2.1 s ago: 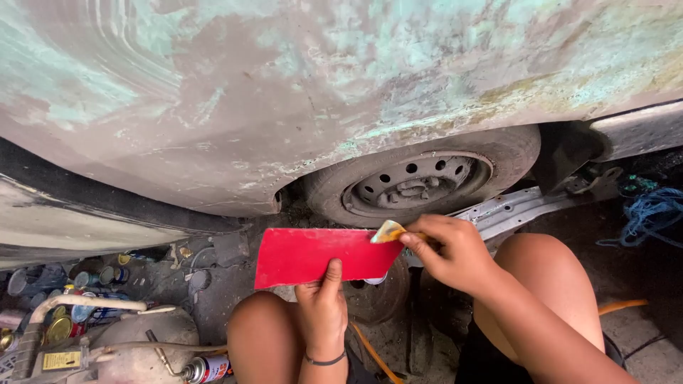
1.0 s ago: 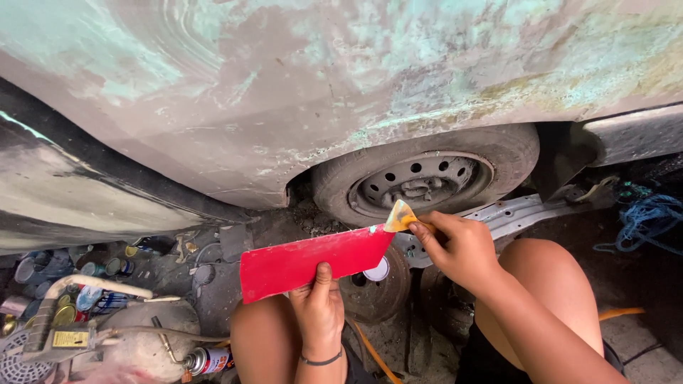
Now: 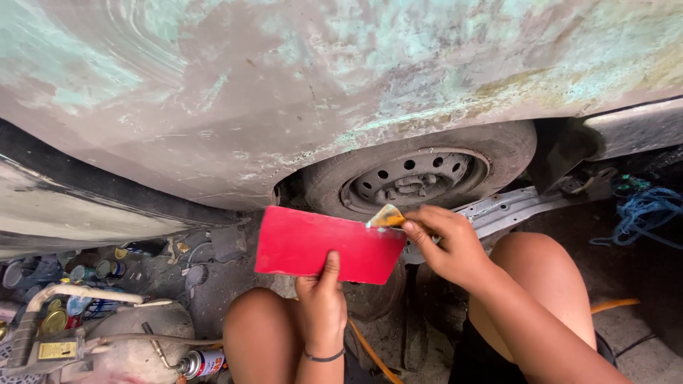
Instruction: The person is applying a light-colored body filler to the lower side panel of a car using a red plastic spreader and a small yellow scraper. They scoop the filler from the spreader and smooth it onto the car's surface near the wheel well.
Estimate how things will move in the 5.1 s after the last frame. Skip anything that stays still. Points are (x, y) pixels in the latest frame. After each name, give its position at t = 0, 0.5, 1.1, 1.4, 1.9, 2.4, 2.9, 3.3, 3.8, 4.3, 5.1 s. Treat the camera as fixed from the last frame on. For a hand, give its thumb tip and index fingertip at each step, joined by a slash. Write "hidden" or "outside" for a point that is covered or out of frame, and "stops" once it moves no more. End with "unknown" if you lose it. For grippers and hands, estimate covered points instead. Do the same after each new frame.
red plastic spreader: (329, 245) (302, 262) (306, 257) (309, 253) (316, 254) (324, 260) (320, 250) (312, 257) (316, 252) (313, 261) (312, 250)
small yellow scraper: (392, 219) (383, 240) (417, 195) (404, 211) (399, 215) (396, 222) (396, 230) (384, 234) (410, 197) (399, 222) (389, 226)
left hand: (333, 255)/(331, 248) (311, 267)/(292, 248) (314, 262)/(298, 246) (316, 257)/(299, 240) (326, 260)/(310, 244) (333, 264)/(324, 250) (322, 259)/(314, 247) (320, 261)/(308, 246) (321, 256)/(307, 238) (319, 267)/(307, 249) (317, 257)/(301, 239)
right hand: (407, 227)/(398, 219) (403, 240)/(390, 226) (433, 205)/(429, 197) (412, 221)/(417, 221) (405, 225)/(409, 226) (403, 231)/(415, 242) (411, 234)/(396, 216) (406, 234)/(385, 220) (425, 208)/(418, 197) (408, 228)/(411, 230) (408, 227)/(389, 215)

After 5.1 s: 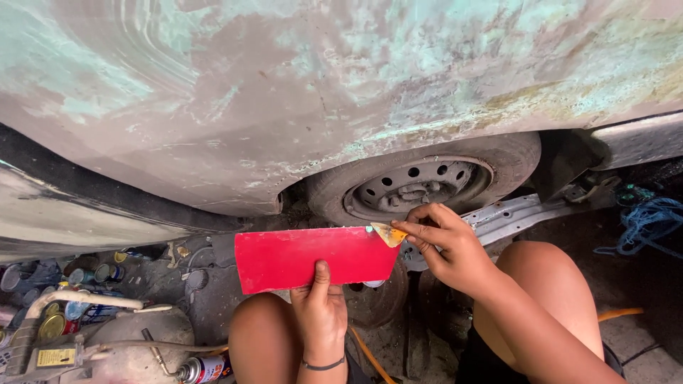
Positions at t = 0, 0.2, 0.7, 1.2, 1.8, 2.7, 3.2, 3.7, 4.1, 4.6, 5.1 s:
red plastic spreader: (316, 257) (316, 259) (318, 257) (315, 263) (311, 273) (316, 260) (319, 264) (325, 271) (325, 270) (339, 260) (308, 265)
small yellow scraper: (394, 234) (391, 231) (390, 225) (387, 229) (384, 235) (414, 213) (404, 222) (396, 230) (393, 231) (400, 222) (385, 244)
left hand: (321, 264)/(304, 246) (323, 263)/(308, 245) (326, 260)/(310, 244) (323, 267)/(307, 253) (316, 278)/(300, 262) (329, 263)/(309, 247) (335, 268)/(319, 251) (341, 273)/(326, 258) (342, 273)/(325, 259) (353, 268)/(342, 258) (321, 268)/(301, 251)
right hand: (413, 235)/(395, 222) (413, 232)/(393, 221) (415, 225)/(394, 216) (416, 230)/(392, 220) (418, 237)/(393, 226) (422, 221)/(425, 216) (412, 228)/(414, 223) (406, 237)/(411, 230) (400, 239)/(405, 232) (406, 231)/(405, 227) (403, 246)/(391, 237)

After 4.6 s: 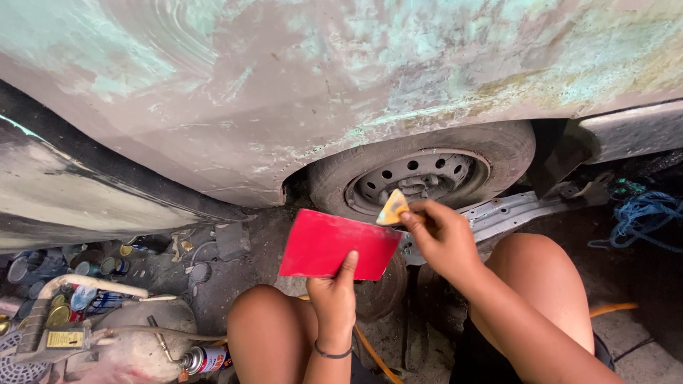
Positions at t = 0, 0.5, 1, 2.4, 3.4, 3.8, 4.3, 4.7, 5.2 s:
red plastic spreader: (339, 246) (309, 250) (308, 251) (323, 260) (335, 247) (319, 246) (322, 264) (327, 258) (327, 250)
small yellow scraper: (398, 209) (384, 228) (385, 228) (395, 220) (385, 226) (393, 217) (384, 228) (410, 196) (396, 214)
left hand: (353, 253)/(343, 244) (322, 252)/(303, 237) (321, 254)/(302, 239) (339, 260)/(327, 250) (351, 249)/(342, 238) (332, 249)/(314, 233) (337, 264)/(324, 251) (341, 260)/(331, 253) (343, 250)/(328, 237)
right hand: (403, 217)/(403, 214) (401, 230)/(390, 222) (406, 226)/(394, 222) (402, 228)/(413, 236) (392, 232)/(393, 235) (408, 220)/(394, 208) (407, 230)/(386, 219) (423, 208)/(420, 196) (406, 220)/(404, 218)

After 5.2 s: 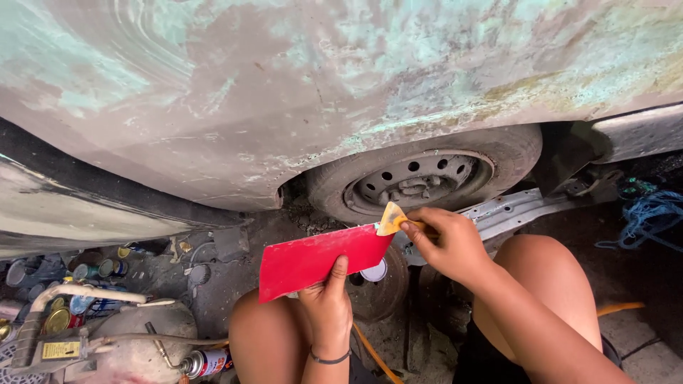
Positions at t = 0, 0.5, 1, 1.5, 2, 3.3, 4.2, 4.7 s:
red plastic spreader: (324, 258) (330, 264) (328, 262) (320, 263) (326, 260) (320, 266) (325, 273) (322, 272)
small yellow scraper: (396, 220) (390, 225) (392, 232) (382, 235) (398, 208) (382, 236) (378, 233) (404, 206)
left hand: (341, 259)/(326, 245) (346, 263)/(331, 251) (343, 266)/(331, 253) (333, 266)/(313, 247) (339, 263)/(328, 250) (334, 268)/(316, 250) (338, 270)/(327, 263) (336, 271)/(322, 264)
right hand: (406, 227)/(405, 224) (399, 233)/(397, 229) (404, 241)/(392, 227) (401, 237)/(384, 225) (416, 218)/(404, 195) (412, 234)/(381, 227) (411, 239)/(378, 224) (414, 222)/(404, 200)

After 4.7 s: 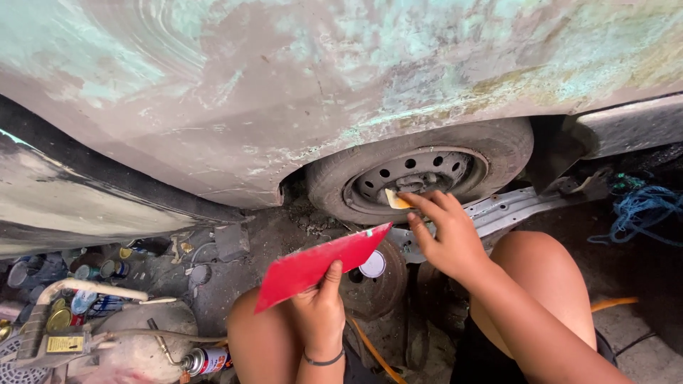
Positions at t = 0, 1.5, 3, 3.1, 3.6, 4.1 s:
red plastic spreader: (322, 265) (327, 258) (328, 252) (329, 254) (329, 254) (314, 250)
small yellow scraper: (401, 201) (379, 226) (391, 242) (394, 241) (409, 212) (388, 225)
left hand: (336, 263)/(323, 257) (341, 260)/(328, 247) (342, 259)/(325, 240) (343, 261)/(325, 242) (339, 260)/(322, 241) (325, 255)/(308, 238)
right hand: (412, 216)/(402, 195) (392, 230)/(386, 213) (397, 240)/(409, 244) (400, 236)/(411, 243) (418, 211)/(424, 216) (403, 234)/(394, 220)

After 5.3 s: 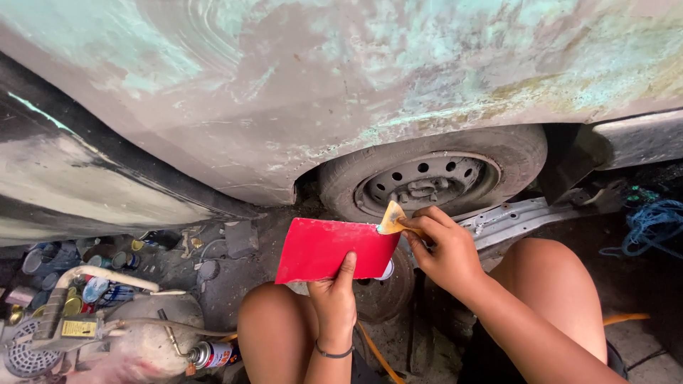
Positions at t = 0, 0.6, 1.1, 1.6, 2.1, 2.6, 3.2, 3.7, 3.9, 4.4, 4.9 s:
red plastic spreader: (339, 250) (342, 245) (338, 245) (342, 245) (339, 247) (332, 252) (342, 283) (335, 288) (309, 284) (301, 289) (308, 277)
small yellow scraper: (397, 221) (407, 216) (401, 221) (400, 222) (412, 218) (399, 262) (387, 307) (373, 295) (358, 313) (359, 349) (346, 330)
left hand: (351, 255)/(335, 238) (351, 250)/(339, 239) (349, 252)/(337, 239) (352, 252)/(342, 240) (350, 252)/(331, 240) (337, 260)/(314, 244) (343, 292)/(321, 263) (310, 263)/(307, 244) (300, 254)/(309, 229) (292, 265)/(304, 239) (300, 252)/(309, 231)
right hand: (410, 233)/(402, 223) (420, 229)/(418, 224) (414, 236)/(406, 226) (413, 236)/(404, 226) (420, 227)/(416, 217) (413, 266)/(401, 259) (409, 315)/(393, 305) (392, 318)/(383, 292) (377, 332)/(365, 306) (370, 358)/(360, 343) (365, 343)/(350, 326)

